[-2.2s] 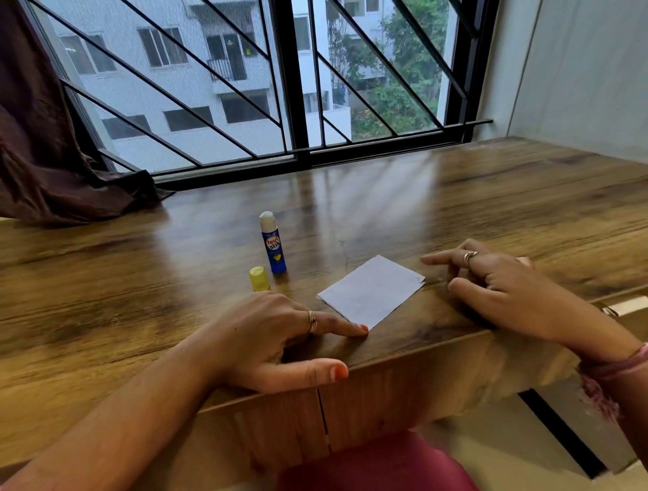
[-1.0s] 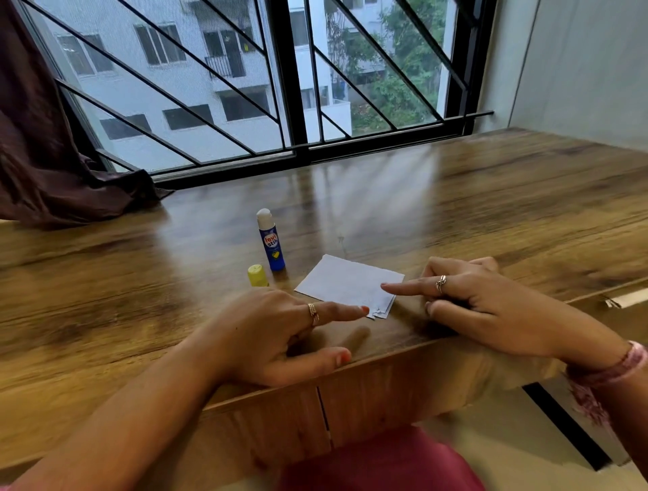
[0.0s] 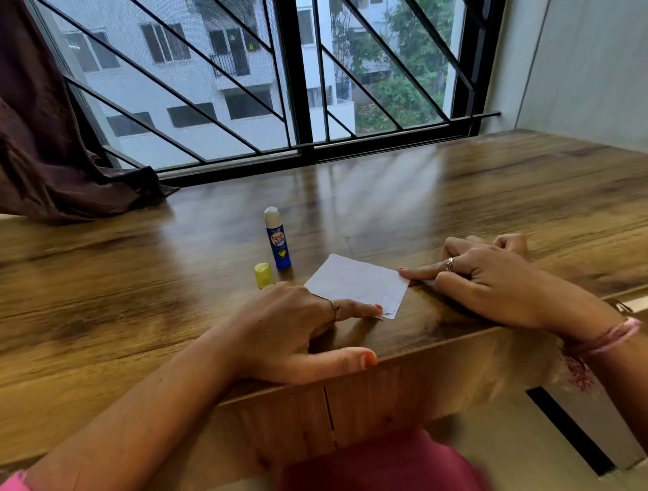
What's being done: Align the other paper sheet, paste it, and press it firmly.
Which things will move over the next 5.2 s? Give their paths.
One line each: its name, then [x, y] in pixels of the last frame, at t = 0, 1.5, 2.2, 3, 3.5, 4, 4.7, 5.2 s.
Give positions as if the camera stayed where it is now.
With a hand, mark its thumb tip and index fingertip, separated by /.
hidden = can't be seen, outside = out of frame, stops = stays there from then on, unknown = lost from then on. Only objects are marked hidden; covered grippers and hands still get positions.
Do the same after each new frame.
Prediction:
white paper sheets pasted together: [358, 284] [358, 280] [359, 280] [374, 282] stops
left hand: [375, 345]/[390, 297] [352, 303]/[352, 282] [346, 321]/[376, 300] [349, 318]/[379, 295] [343, 333]/[381, 317] [353, 334]/[382, 318] [354, 333]/[382, 315] [348, 334]/[379, 313]
right hand: [429, 263]/[395, 271] [435, 286]/[398, 285] [422, 294]/[380, 282] [416, 323]/[373, 307] [408, 321]/[359, 307] [429, 288]/[383, 282] [437, 267]/[398, 266] [434, 260]/[405, 260]

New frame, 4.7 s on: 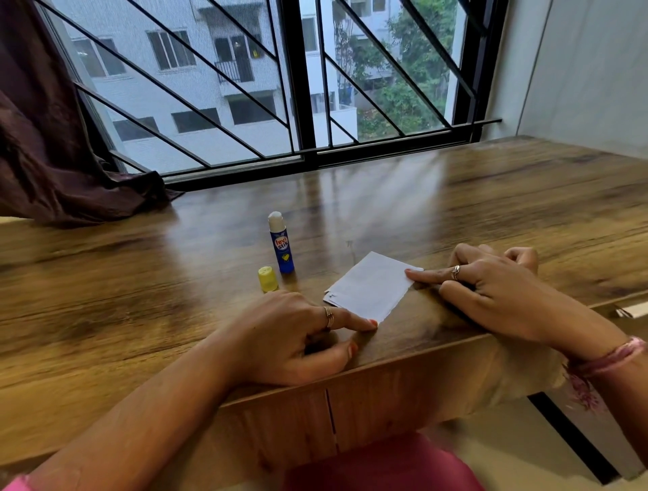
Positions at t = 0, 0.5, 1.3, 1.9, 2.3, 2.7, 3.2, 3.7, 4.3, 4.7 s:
white paper sheets pasted together: [373, 286] [372, 289] [375, 283] [374, 284] [371, 285] [369, 287] [367, 289] [366, 286] [368, 254] [352, 237]
left hand: [357, 336]/[384, 319] [351, 336]/[381, 317] [332, 298]/[342, 254] [375, 349]/[395, 301] [375, 351]/[392, 307] [375, 350]/[392, 305] [374, 351]/[391, 304] [372, 352]/[391, 296] [288, 257]/[267, 297] [247, 224]/[237, 270]
right hand: [439, 271]/[400, 271] [436, 265]/[407, 264] [433, 310]/[391, 298] [431, 307]/[383, 298] [423, 314]/[371, 309] [444, 282]/[398, 287] [456, 271]/[410, 286] [423, 307]/[389, 294] [380, 267]/[359, 269] [362, 239]/[345, 241]

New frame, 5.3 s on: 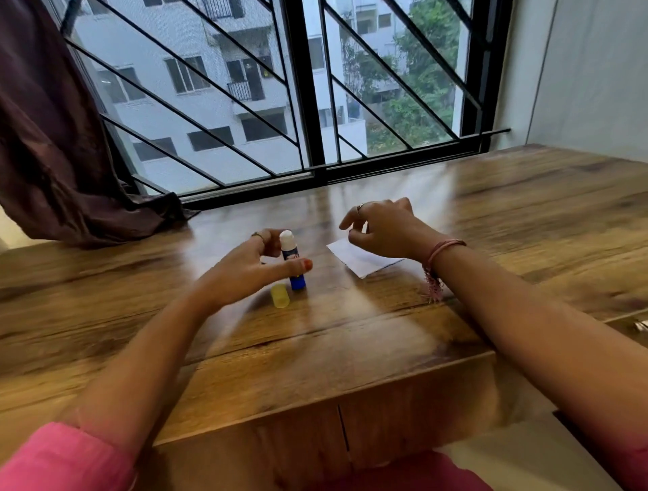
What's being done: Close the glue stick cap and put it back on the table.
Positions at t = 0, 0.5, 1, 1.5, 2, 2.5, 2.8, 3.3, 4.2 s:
blue glue stick: [293, 261] [298, 243] [307, 229] [306, 225] [305, 217] [313, 225] [309, 224] [314, 229] [312, 232]
left hand: [309, 263]/[296, 236] [300, 249]/[307, 235] [309, 224]/[320, 217] [300, 216]/[320, 207] [303, 211]/[315, 201] [308, 222]/[322, 209] [303, 220]/[319, 209] [309, 225]/[322, 210] [308, 229]/[320, 214]
right hand: [350, 226]/[339, 227] [336, 240]/[326, 235] [320, 248]/[308, 255] [314, 253]/[298, 253] [309, 253]/[318, 233] [307, 263]/[318, 261] [304, 259]/[304, 262] [304, 267]/[312, 261] [310, 267]/[315, 260]

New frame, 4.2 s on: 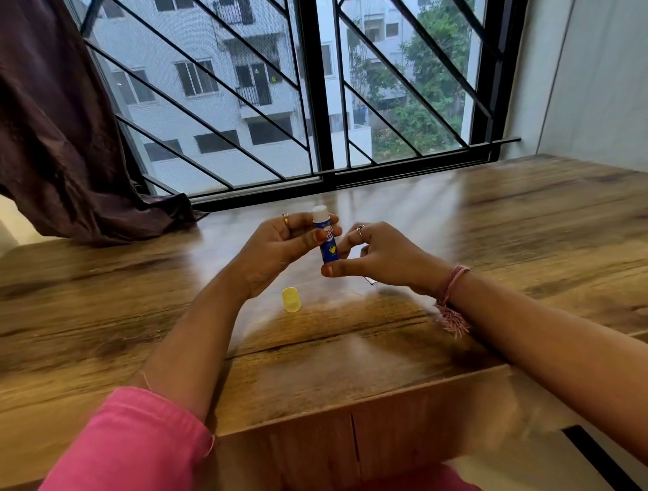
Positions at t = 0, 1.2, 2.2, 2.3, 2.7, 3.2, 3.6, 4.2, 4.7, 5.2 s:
blue glue stick: [326, 236] [331, 238] [332, 242] [333, 244] [332, 245] [327, 249] [325, 246] [329, 226] [331, 244] [336, 252]
yellow glue stick cap: [292, 300] [292, 300] [292, 300] [292, 300] [292, 299] [295, 226] [306, 220] [316, 202] [326, 214] [330, 223]
left hand: [323, 234]/[335, 218] [326, 234]/[338, 221] [329, 239]/[345, 224] [331, 246]/[345, 229] [290, 303]/[306, 270] [294, 240]/[298, 226] [305, 231]/[309, 215] [329, 231]/[316, 190] [332, 250]/[324, 198] [340, 257]/[332, 210]
right hand: [323, 272]/[327, 265] [321, 275]/[330, 268] [319, 276]/[322, 268] [321, 274]/[319, 265] [324, 274]/[329, 259] [321, 278]/[326, 264] [319, 270]/[326, 258] [322, 258]/[327, 239] [325, 282]/[326, 189] [336, 283]/[325, 204]

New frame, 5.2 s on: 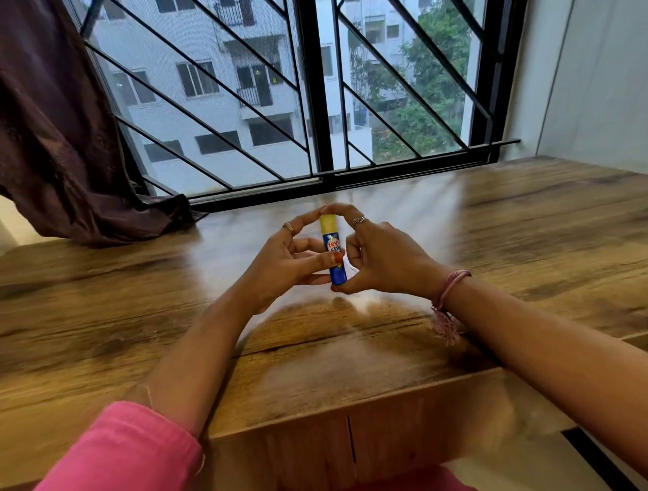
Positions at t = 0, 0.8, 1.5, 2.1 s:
blue glue stick: [334, 253] [313, 247] stops
yellow glue stick cap: [328, 224] [310, 224] stops
left hand: [337, 258]/[330, 211] [319, 253]/[313, 233] [314, 259]/[310, 235] [323, 267]/[308, 233]
right hand: [334, 284]/[322, 205] [373, 215]/[362, 211] [396, 208]/[383, 212] [393, 214]/[380, 216]

